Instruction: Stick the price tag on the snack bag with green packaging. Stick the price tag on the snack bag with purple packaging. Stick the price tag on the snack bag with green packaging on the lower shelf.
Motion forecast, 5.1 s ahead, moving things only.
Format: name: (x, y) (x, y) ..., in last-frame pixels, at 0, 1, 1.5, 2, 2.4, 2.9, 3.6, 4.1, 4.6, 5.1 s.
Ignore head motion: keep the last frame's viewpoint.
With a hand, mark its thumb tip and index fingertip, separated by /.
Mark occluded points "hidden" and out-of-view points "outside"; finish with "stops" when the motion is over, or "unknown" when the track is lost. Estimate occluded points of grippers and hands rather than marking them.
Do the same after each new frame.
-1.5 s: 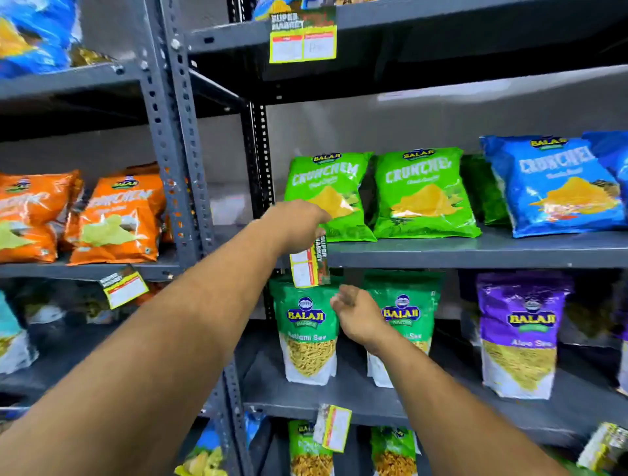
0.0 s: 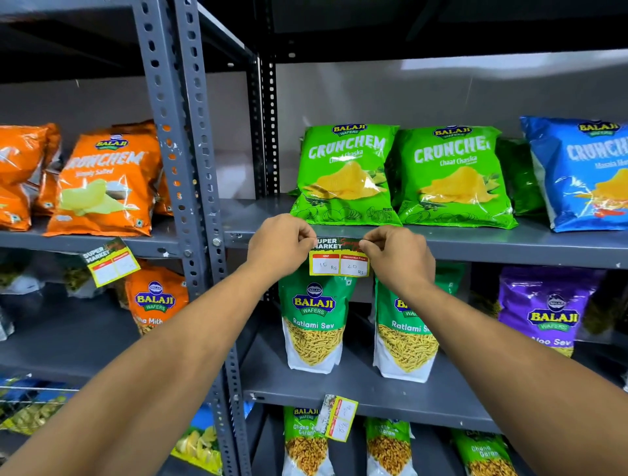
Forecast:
left hand: (315, 239)/(314, 244) (376, 207)/(375, 163) outside outside outside outside outside outside/(570, 467) outside outside
right hand: (360, 239)/(365, 241) (490, 230)/(505, 200) outside outside outside outside outside outside outside outside

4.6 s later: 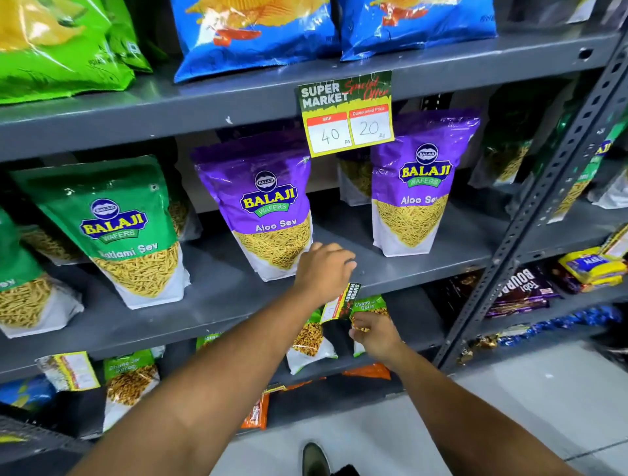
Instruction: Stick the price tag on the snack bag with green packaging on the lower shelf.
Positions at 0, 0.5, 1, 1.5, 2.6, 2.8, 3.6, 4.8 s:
yellow supermarket price tag: (339, 302) (336, 313) (352, 316) (352, 306) (341, 342) (341, 342) hidden hidden
left hand: (353, 267)/(350, 267) (355, 290)/(354, 289) (328, 301)/(332, 302) (320, 299)/(321, 300) (239, 321)/(234, 288) (179, 370)/(169, 337) (48, 400)/(56, 391) (4, 382)/(9, 385)
right hand: (351, 333)/(353, 322) (352, 329)/(354, 325) (375, 304)/(375, 301) (373, 289)/(372, 291) (355, 289)/(347, 259) (307, 331)/(298, 301) (48, 359)/(38, 344) (67, 368)/(66, 373)

